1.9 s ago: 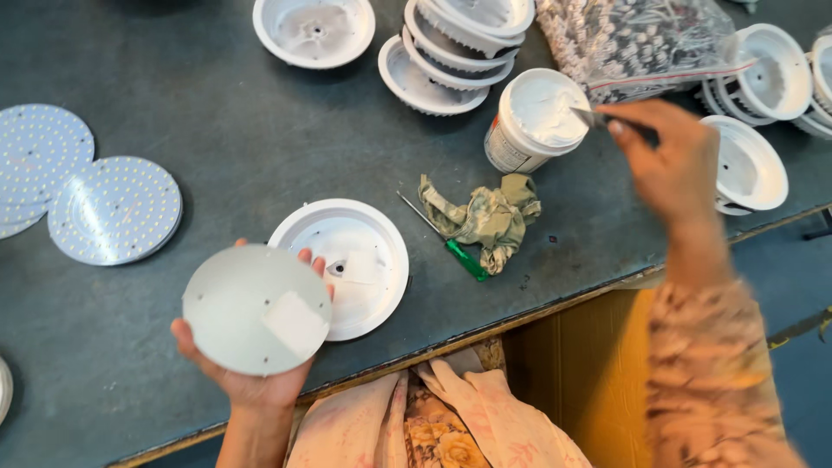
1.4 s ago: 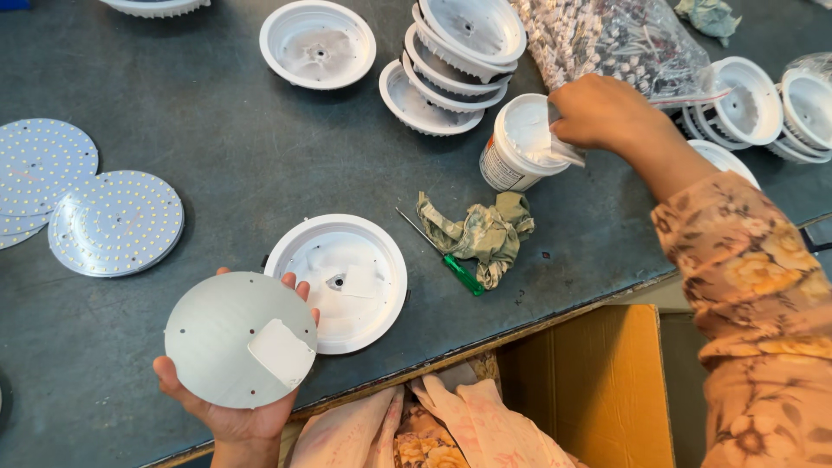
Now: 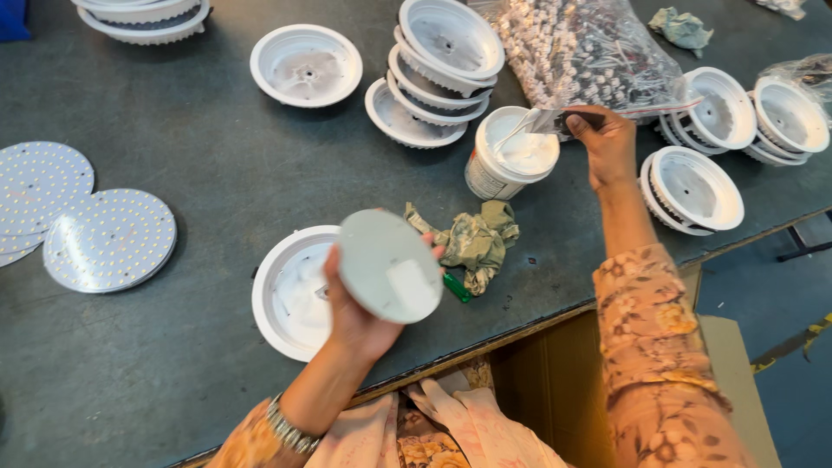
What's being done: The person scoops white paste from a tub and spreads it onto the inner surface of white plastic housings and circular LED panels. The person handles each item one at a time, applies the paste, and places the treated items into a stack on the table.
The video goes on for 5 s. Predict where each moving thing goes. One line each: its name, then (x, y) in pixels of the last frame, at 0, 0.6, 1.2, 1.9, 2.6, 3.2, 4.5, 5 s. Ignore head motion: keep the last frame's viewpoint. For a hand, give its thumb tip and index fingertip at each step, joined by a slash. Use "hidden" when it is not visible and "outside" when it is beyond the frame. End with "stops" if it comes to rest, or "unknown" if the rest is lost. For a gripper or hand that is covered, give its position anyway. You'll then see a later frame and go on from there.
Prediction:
round LED panel with metal back: (389, 265) (451, 196) (442, 204) (393, 266) (385, 271) (384, 274) (364, 260) (367, 265)
small flat paste scraper: (556, 121) (554, 120) (452, 175) (438, 228) (423, 233) (410, 249) (372, 297) (371, 301)
left hand: (329, 248)/(386, 214) (417, 174)/(456, 176) (395, 184)/(452, 173) (361, 280)/(388, 200) (385, 317)/(360, 203) (393, 314)/(351, 210) (310, 269)/(357, 219) (297, 255)/(376, 227)
right hand: (568, 120)/(568, 110) (567, 123)/(567, 113) (474, 183)/(459, 165) (440, 227)/(436, 210) (431, 228)/(419, 215) (406, 253)/(398, 231) (389, 314)/(374, 296) (400, 317)/(382, 311)

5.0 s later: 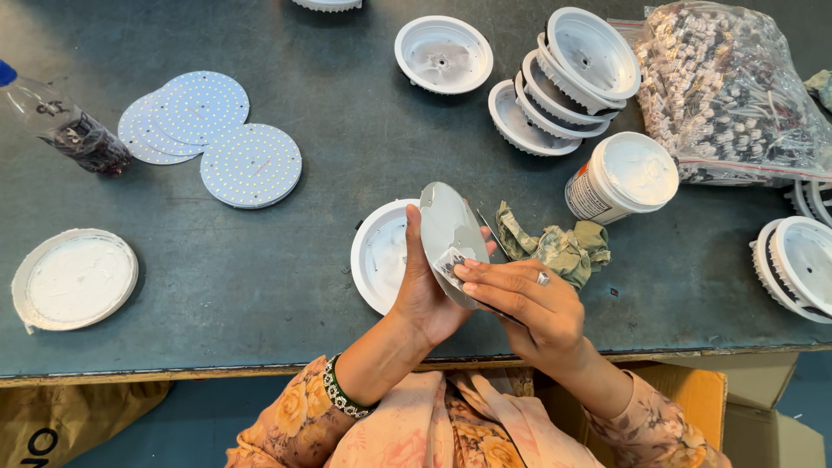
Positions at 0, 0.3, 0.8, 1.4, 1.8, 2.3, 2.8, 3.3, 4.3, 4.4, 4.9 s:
round LED panel with metal back: (454, 244) (451, 246) (426, 237) (444, 255) (431, 252) (435, 264) (419, 280) (419, 275) (414, 275) (412, 275) (400, 275)
small flat paste scraper: (462, 272) (466, 276) (472, 311) (501, 248) (466, 258) (475, 244) (458, 287) (434, 290) (432, 309) (437, 325) (448, 273)
left hand: (400, 215)/(468, 213) (389, 211)/(469, 210) (373, 217)/(425, 192) (381, 249)/(457, 190) (366, 231)/(450, 193) (379, 236)/(442, 192) (372, 232)/(431, 202) (381, 241)/(418, 195) (381, 256)/(407, 194) (374, 254)/(402, 193) (341, 230)/(413, 195)
right hand: (482, 296)/(472, 282) (484, 298)/(477, 286) (498, 331)/(489, 318) (520, 264)/(516, 244) (467, 297)/(466, 272) (496, 261)/(486, 245) (485, 308)/(463, 294) (468, 308)/(458, 295) (461, 327)/(445, 306) (468, 336)/(451, 318) (476, 299)/(453, 283)

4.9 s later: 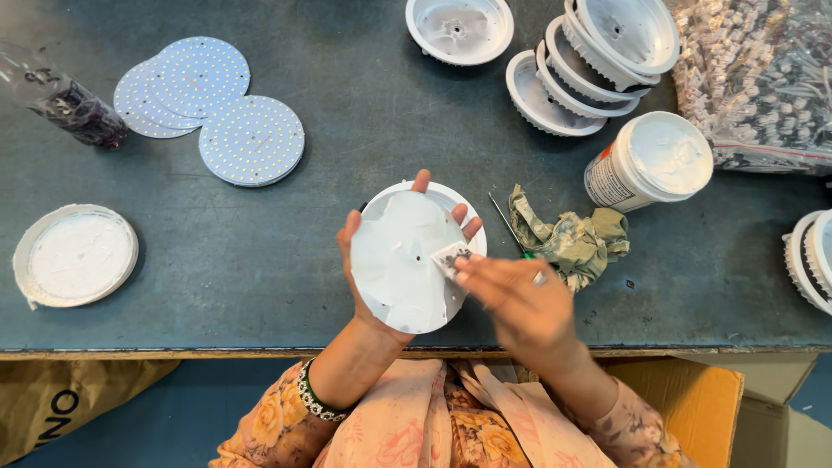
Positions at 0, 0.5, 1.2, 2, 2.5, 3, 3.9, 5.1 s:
round LED panel with metal back: (410, 261) (407, 266) (405, 271) (410, 257) (396, 245) (423, 250) (438, 246) (430, 247)
small flat paste scraper: (460, 263) (462, 267) (452, 257) (469, 259) (442, 306) (544, 273) (670, 288) (635, 279)
left hand: (349, 213)/(426, 178) (353, 215)/(420, 185) (354, 217)/(422, 188) (364, 216)/(407, 180) (345, 207)/(384, 175) (468, 274)/(471, 200) (493, 260)/(482, 230) (410, 193)/(390, 154)
right hand: (488, 291)/(465, 274) (492, 279)/(477, 265) (478, 272)/(460, 268) (495, 273)/(480, 259) (480, 320)/(460, 307) (569, 294)/(563, 279) (697, 296)/(688, 278) (657, 290)/(652, 280)

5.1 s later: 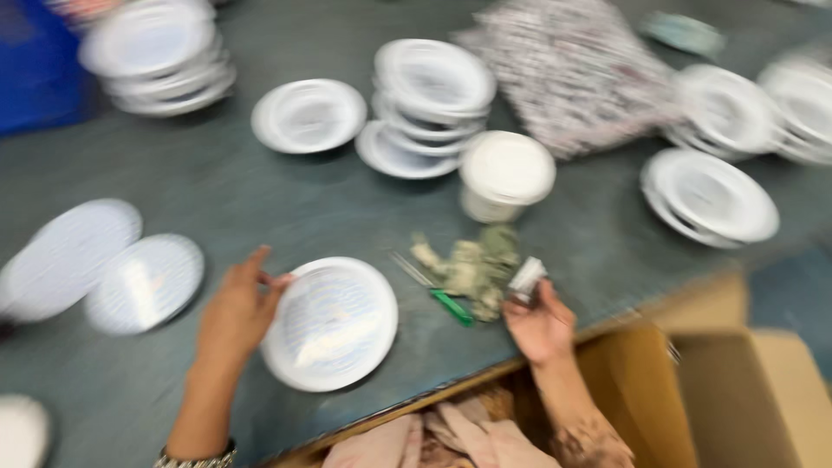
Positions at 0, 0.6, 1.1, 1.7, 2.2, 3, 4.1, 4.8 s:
round LED panel with metal back: (330, 322) (329, 312) (241, 201) (189, 153) stops
small flat paste scraper: (528, 281) (500, 287) (494, 291) (489, 284) (529, 159) (523, 153) (360, 250) (338, 305)
round white plastic housing: (330, 324) (327, 312) (238, 198) (185, 150) stops
round white plastic housing: (308, 116) (308, 116) (308, 116) (307, 113) (311, 237) (318, 298) (328, 305) (326, 309)
left hand: (291, 281)/(264, 252) (266, 312)/(265, 304) (213, 231)/(200, 232) (329, 170)/(301, 130) (319, 297)/(332, 276) (284, 370)/(274, 349) (271, 306)/(281, 303) (260, 315)/(272, 303)
right hand: (548, 284)/(541, 276) (519, 283)/(507, 268) (512, 281)/(501, 265) (506, 276)/(494, 266) (547, 171)/(534, 157) (558, 156)/(530, 153) (371, 254)/(365, 241) (360, 322)/(335, 311)

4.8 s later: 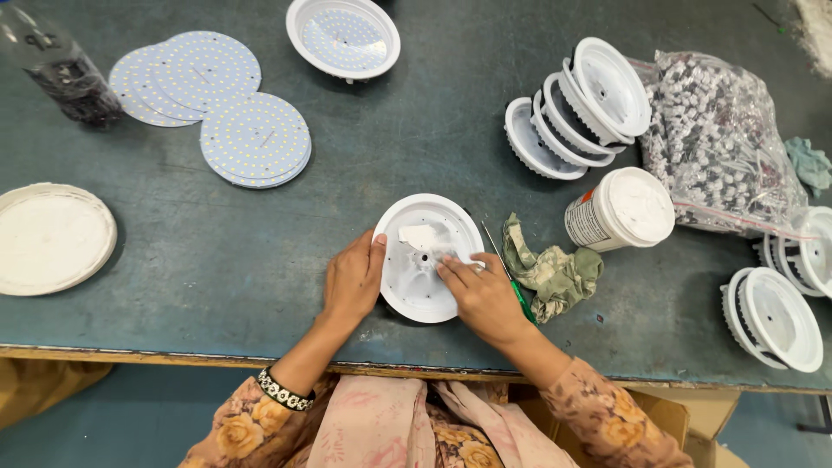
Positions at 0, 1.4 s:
small flat paste scraper: (449, 260) (397, 233)
right hand: (462, 285)/(444, 265) (408, 239)/(399, 227)

